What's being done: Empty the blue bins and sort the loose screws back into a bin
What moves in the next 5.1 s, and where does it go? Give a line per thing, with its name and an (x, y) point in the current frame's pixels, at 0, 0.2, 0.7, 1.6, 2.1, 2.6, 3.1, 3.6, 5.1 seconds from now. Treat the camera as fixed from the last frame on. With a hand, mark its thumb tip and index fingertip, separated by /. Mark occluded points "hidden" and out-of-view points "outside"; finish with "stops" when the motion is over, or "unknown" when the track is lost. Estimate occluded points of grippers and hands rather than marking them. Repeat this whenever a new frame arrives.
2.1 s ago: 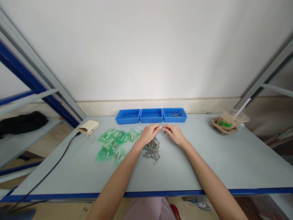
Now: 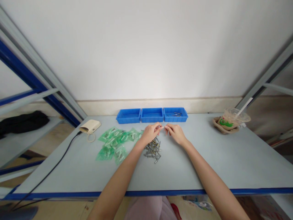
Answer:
small white piece: (162, 127) (162, 127) (162, 127) (162, 127) (152, 120) (152, 121) (160, 129) (161, 127) (161, 126)
metal screw: (165, 127) (164, 128) (164, 127) (164, 127) (171, 115) hidden hidden hidden hidden
metal screw: hidden hidden hidden hidden hidden (157, 145) (162, 129) stops
left hand: (162, 128)/(162, 130) (161, 127)/(161, 130) (162, 128)/(160, 133) (162, 128)/(160, 134) (152, 121)/(152, 129) (152, 121)/(152, 130) (161, 128)/(160, 128) (162, 128)/(161, 131) (161, 127)/(160, 132)
right hand: (165, 126)/(166, 134) (164, 127)/(164, 132) (164, 127)/(164, 131) (164, 128)/(163, 131) (171, 115)/(170, 121) (157, 148)/(155, 144) (162, 130)/(163, 131) (163, 128)/(163, 127) (163, 129)/(162, 130)

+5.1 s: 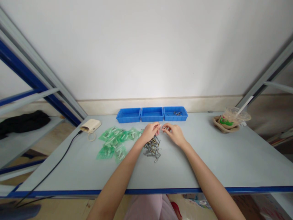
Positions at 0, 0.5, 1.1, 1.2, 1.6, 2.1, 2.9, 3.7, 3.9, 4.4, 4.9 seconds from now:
small white piece: (160, 125) (161, 125) (161, 126) (162, 127) (160, 126) (152, 119) (155, 122) (164, 130) (163, 128) stops
metal screw: (163, 128) (163, 127) (163, 127) (164, 127) (163, 127) (170, 112) hidden hidden hidden hidden hidden
metal screw: hidden hidden hidden hidden hidden hidden (157, 139) (166, 129) stops
left hand: (161, 126)/(160, 131) (162, 126)/(161, 130) (161, 126)/(161, 130) (161, 127)/(162, 130) (161, 125)/(159, 134) (152, 119)/(154, 129) (155, 122)/(153, 132) (164, 131)/(164, 131) (162, 128)/(163, 129) stops
right hand: (162, 129)/(162, 129) (163, 127)/(163, 129) (163, 128)/(163, 131) (164, 127)/(164, 132) (163, 128)/(162, 130) (166, 116)/(167, 113) (157, 141)/(157, 139) (166, 127)/(167, 129) (165, 126)/(165, 129) stops

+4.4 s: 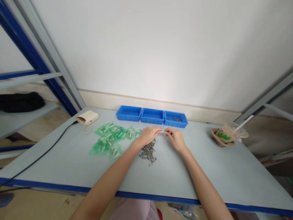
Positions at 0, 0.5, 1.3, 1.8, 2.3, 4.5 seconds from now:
left hand: (162, 132)/(162, 134) (163, 132)/(161, 134) (162, 130)/(159, 135) (161, 130)/(160, 134) (162, 130)/(157, 137) (142, 112)/(145, 112)
right hand: (165, 132)/(163, 133) (165, 132)/(162, 133) (164, 133)/(162, 132) (163, 134)/(161, 132) (162, 134)/(161, 134) (155, 145)/(154, 141)

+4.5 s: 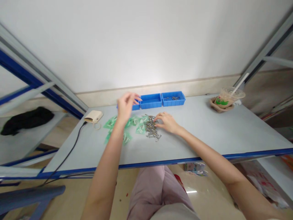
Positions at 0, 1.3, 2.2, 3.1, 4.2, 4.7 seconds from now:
metal screw: (155, 123) (161, 113) stops
left hand: (136, 97)/(139, 97) (159, 113)/(158, 114) (158, 113)/(158, 114) (158, 112)/(158, 115) (158, 112)/(157, 116) (158, 112)/(157, 119)
right hand: (156, 124)/(155, 122) (161, 113)/(160, 113) stops

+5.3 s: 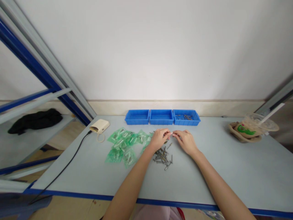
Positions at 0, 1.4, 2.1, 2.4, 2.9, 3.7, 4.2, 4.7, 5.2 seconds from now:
small white piece: (171, 133) (163, 126) (171, 133) (171, 133) (171, 132) (171, 133) (171, 133) (169, 131) (169, 130)
metal screw: (169, 146) (170, 148) (173, 133) (173, 133) (173, 132) (173, 134) (173, 134) (172, 135) (168, 139)
left hand: (172, 133)/(171, 138) (163, 125)/(163, 135) (171, 133)/(171, 134) (171, 133)/(171, 135) (171, 132)/(171, 137) (172, 133)/(172, 137) (171, 133)/(171, 137) (170, 131)/(169, 137) (169, 130)/(167, 138)
right hand: (173, 135)/(171, 135) (170, 150)/(171, 148) (173, 135)/(172, 133) (173, 134)/(172, 133) (174, 135)/(172, 132) (173, 136)/(172, 134) (173, 135)/(173, 134) (174, 136)/(171, 133) (169, 140)/(169, 139)

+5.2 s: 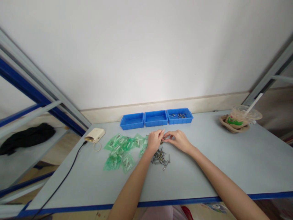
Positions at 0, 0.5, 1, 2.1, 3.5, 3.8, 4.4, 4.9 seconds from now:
small white piece: (163, 131) (166, 133) (166, 133) (165, 132) (160, 127) (149, 124) (154, 125) (166, 132)
metal screw: (164, 139) (168, 133) (168, 134) (168, 133) (170, 128) hidden hidden hidden
metal screw: hidden hidden hidden hidden hidden hidden (162, 141) (167, 134)
left hand: (164, 131)/(162, 139) (166, 133)/(166, 135) (166, 133)/(166, 136) (166, 132)/(165, 137) (160, 127)/(162, 137) (149, 123)/(154, 132) (154, 125)/(157, 134) (165, 134)/(165, 133)
right hand: (165, 141)/(164, 139) (169, 133)/(167, 133) (168, 134)/(167, 135) (168, 135)/(167, 134) (171, 128)/(170, 130) (175, 110)/(176, 109) (163, 143)/(164, 143) (169, 130)/(169, 132)

